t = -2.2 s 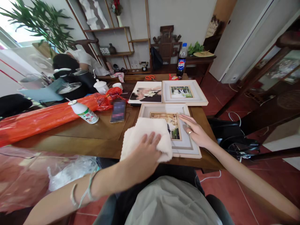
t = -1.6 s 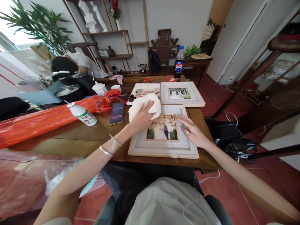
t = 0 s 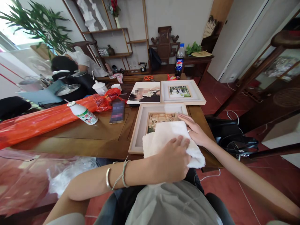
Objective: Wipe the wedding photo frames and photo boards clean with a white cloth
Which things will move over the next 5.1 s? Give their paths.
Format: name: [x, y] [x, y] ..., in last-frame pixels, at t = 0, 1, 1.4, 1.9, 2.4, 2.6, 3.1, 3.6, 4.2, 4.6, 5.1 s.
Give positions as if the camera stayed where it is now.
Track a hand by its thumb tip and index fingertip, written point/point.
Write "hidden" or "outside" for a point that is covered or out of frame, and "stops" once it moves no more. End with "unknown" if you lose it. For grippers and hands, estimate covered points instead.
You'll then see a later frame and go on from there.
white cloth: [172, 145] [146, 117] [138, 109] [146, 136] [144, 111] [148, 137] [141, 112] [151, 150] [153, 111] [167, 147] [165, 108]

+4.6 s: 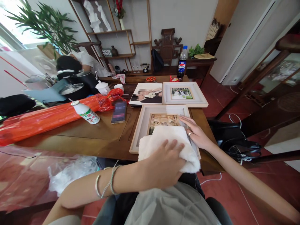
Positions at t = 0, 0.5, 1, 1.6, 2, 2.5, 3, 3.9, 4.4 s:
white cloth: [168, 149] [166, 110] [146, 117] [160, 132] [161, 119] [158, 140] [139, 111] [139, 114] [144, 131]
left hand: [181, 169]/[180, 162] [166, 120]/[173, 120] [157, 125]/[160, 125] [173, 143]/[173, 139] [169, 133]/[172, 130] [169, 153]/[171, 151] [144, 123]/[149, 124] [149, 123]/[150, 120] [154, 146]/[156, 143]

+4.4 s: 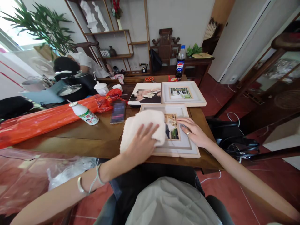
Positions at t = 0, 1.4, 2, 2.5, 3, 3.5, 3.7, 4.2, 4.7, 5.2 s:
white cloth: [143, 131] [142, 136] [141, 111] [152, 146] [144, 112] [157, 132] [155, 112] [158, 111] [156, 150] [145, 113]
left hand: [154, 145]/[156, 143] [154, 152]/[156, 150] [152, 121]/[153, 118] [166, 162]/[166, 157] [154, 120]/[157, 117] [168, 148]/[172, 144] [163, 124]/[167, 118] [159, 121]/[166, 120] [162, 168]/[168, 165] [155, 125]/[157, 122]

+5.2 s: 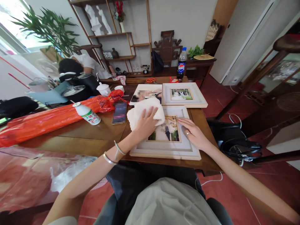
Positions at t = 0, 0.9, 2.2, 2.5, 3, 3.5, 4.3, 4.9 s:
white cloth: [146, 114] [144, 112] [169, 145] [167, 138] [160, 143] [143, 140] [134, 137] [137, 114]
left hand: [156, 126]/[158, 123] [152, 123]/[155, 119] [182, 163]/[181, 157] [181, 152]/[179, 145] [175, 162]/[173, 157] [156, 158]/[157, 157] [142, 152]/[143, 154] [146, 123]/[146, 122]

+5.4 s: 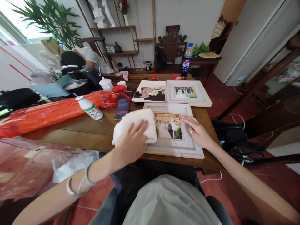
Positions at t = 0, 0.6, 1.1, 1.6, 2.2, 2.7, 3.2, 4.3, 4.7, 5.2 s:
white cloth: [135, 128] [138, 118] [147, 115] [161, 112] [171, 109] [161, 118] [153, 122] [149, 126] [145, 121] [149, 130]
left hand: [145, 142]/[145, 142] [149, 129]/[148, 129] [160, 119]/[159, 118] [169, 118]/[169, 119] [179, 117]/[179, 118] [167, 130]/[171, 129] [165, 134]/[168, 129] [158, 141]/[162, 138] [154, 132]/[157, 128] [157, 148]/[161, 145]

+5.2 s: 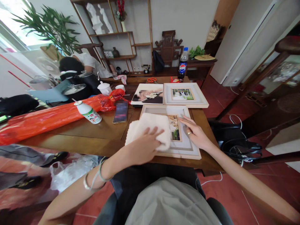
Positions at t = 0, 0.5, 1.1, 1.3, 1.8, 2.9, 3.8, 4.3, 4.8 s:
white cloth: [148, 133] [147, 109] [158, 144] [154, 123] [170, 149] [160, 109] [156, 138] [144, 116] [165, 139]
left hand: [156, 150]/[160, 147] [157, 120]/[158, 116] [169, 158]/[170, 154] [166, 132]/[168, 129] [184, 165]/[180, 162] [167, 118]/[169, 116] [161, 155]/[168, 152] [153, 126]/[155, 122] [175, 159]/[178, 154]

